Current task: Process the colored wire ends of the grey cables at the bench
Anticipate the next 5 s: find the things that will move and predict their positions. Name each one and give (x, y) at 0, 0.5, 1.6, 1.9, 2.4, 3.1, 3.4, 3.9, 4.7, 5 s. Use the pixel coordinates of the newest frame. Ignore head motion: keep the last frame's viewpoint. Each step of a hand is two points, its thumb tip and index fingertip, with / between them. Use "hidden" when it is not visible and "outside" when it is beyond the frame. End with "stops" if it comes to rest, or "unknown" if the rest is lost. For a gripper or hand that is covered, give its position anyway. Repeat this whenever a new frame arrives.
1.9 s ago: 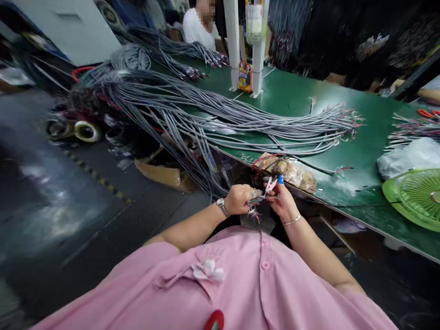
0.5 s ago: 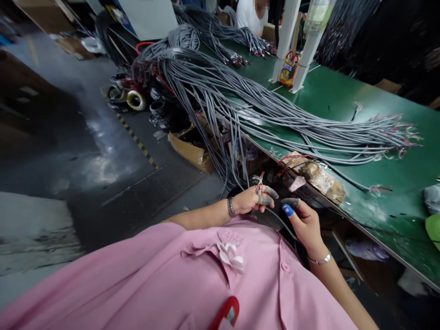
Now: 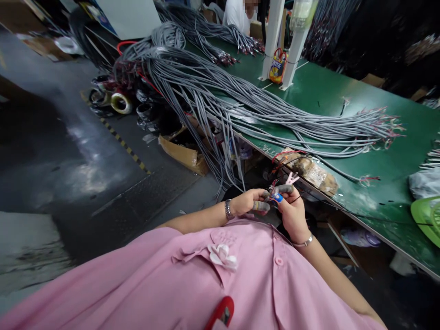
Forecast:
grey cable with colored wire ends: (269, 197) (258, 188) (266, 207) (276, 191) (282, 187) (280, 194) (273, 213) (272, 196) stops
left hand: (271, 209)/(271, 204) (258, 191)/(260, 198) (264, 209)/(261, 214) (274, 195)/(274, 194) (284, 189)/(280, 191) (281, 196)/(276, 198) (273, 215)/(271, 215) (273, 202)/(270, 201) (269, 201)/(271, 206) (272, 203)/(272, 208)
right hand: (274, 195)/(279, 192) (280, 199)/(283, 191) (294, 197)/(292, 201) (304, 183)/(290, 192) (295, 177)/(289, 182) (302, 178)/(291, 184) (300, 187)/(290, 190) (280, 201)/(278, 199) (286, 201)/(285, 201) (284, 197)/(287, 195)

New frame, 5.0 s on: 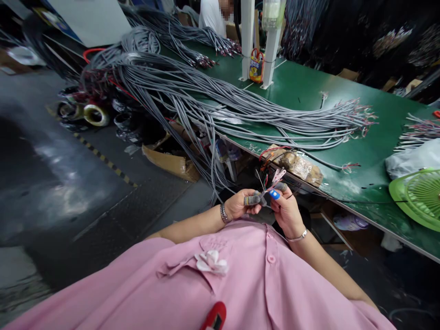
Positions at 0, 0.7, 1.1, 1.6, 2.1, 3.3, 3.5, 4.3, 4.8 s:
grey cable with colored wire ends: (263, 193) (253, 187) (259, 191) (252, 186) (257, 191) (253, 196) (254, 200) (273, 212) (269, 198)
left hand: (260, 199)/(262, 205) (254, 192)/(254, 188) (257, 195)/(257, 199) (249, 190)/(253, 196) (254, 195)/(256, 203) (254, 203)/(253, 203) (256, 208)/(255, 207) (270, 214)/(261, 219) (267, 204)/(269, 200)
right hand: (271, 193)/(275, 190) (265, 197)/(266, 198) (267, 195)/(269, 200) (271, 195)/(260, 188) (265, 192)/(265, 190) (260, 197)/(257, 189) (261, 205)/(257, 200) (281, 218)/(281, 224) (292, 191)/(293, 196)

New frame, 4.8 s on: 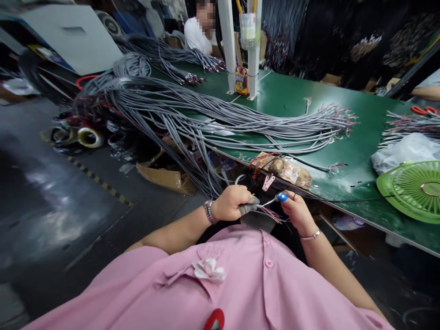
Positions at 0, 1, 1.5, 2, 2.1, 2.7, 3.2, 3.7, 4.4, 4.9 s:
grey cable with colored wire ends: (258, 206) (259, 193) (255, 201) (249, 210) (249, 208) (258, 196) (253, 204) (240, 195) (247, 207) (250, 210)
left hand: (256, 212)/(258, 208) (257, 197)/(258, 195) (253, 205)/(255, 202) (245, 214)/(248, 210) (247, 211)/(249, 207) (256, 201)/(257, 196) (251, 211)/(252, 207) (236, 199)/(240, 204) (245, 206)/(246, 213) (248, 212)/(247, 218)
right hand: (281, 196)/(283, 201) (273, 176)/(270, 185) (280, 178)/(273, 189) (279, 182)/(273, 191) (279, 179)/(271, 188) (272, 176)/(267, 184) (279, 179)/(271, 187) (273, 187)/(270, 195) (263, 203)/(261, 199) (257, 206)/(257, 208)

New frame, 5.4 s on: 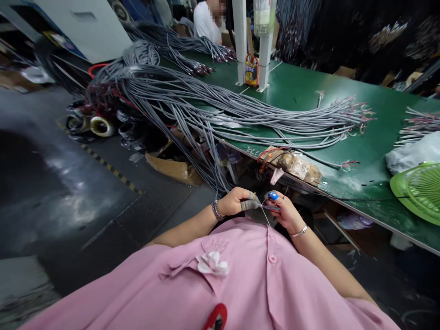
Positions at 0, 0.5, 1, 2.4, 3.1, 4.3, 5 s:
grey cable with colored wire ends: (260, 204) (265, 193) (267, 192) (268, 222) (268, 222) hidden hidden
bunch of grey cables: hidden hidden hidden (274, 144) (268, 146) (264, 207) (233, 215)
left hand: (257, 207)/(258, 208) (263, 192)/(263, 196) (267, 191)/(266, 195) (254, 174)/(258, 164) (260, 150)/(260, 144) (272, 228)/(272, 234) (242, 229)/(241, 234)
right hand: (271, 194)/(273, 201) (282, 172)/(279, 179) (282, 169)/(276, 175) (324, 175)/(321, 177) (318, 176)/(318, 172) unknown

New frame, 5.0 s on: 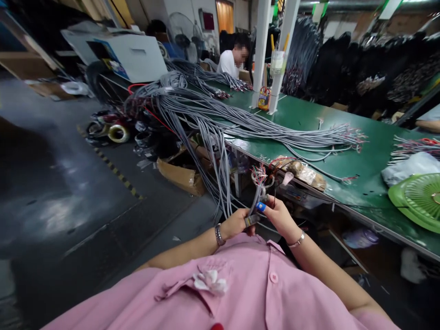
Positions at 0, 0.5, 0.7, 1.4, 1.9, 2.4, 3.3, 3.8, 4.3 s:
bunch of grey cables: (255, 202) (260, 201) (240, 192) (248, 191) (251, 198) (244, 191) (261, 178) (268, 171) (270, 176)
left hand: (260, 218)/(256, 226) (263, 217)/(262, 220) (248, 195)/(251, 198) (264, 200)/(266, 204) (265, 210)/(265, 218) (257, 202)/(259, 206) (273, 187)/(272, 190) (280, 181)/(278, 186) (283, 186)/(278, 192)
right hand: (257, 206)/(258, 205) (263, 206)/(264, 204) (267, 205)/(266, 202) (268, 209)/(269, 209) (275, 201)/(276, 194) (275, 202)/(273, 200) (298, 183)/(292, 193) (295, 173)/(288, 183) (295, 171)/(288, 182)

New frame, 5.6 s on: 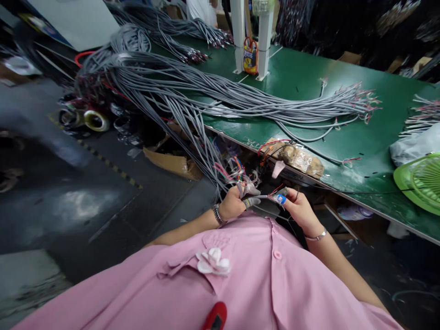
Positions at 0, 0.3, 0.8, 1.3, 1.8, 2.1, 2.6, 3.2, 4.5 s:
bunch of grey cables: (243, 189) (241, 186) (225, 183) (230, 184) (231, 186) (235, 189) (229, 185) (234, 192) (229, 187)
left hand: (260, 203)/(258, 197) (255, 196)/(253, 196) (237, 194)/(241, 198) (242, 198)/(244, 202) (245, 200)/(244, 203) (248, 204)/(244, 208) (244, 197)/(244, 202) (246, 207)/(248, 208) (240, 206)/(242, 209)
right hand: (277, 199)/(277, 200) (274, 198)/(272, 203) (255, 192)/(256, 184) (254, 198)/(253, 184) (275, 188)/(273, 187) (266, 191)/(266, 189) (264, 216)/(260, 216) (256, 206)/(260, 198) (254, 205)/(257, 209)

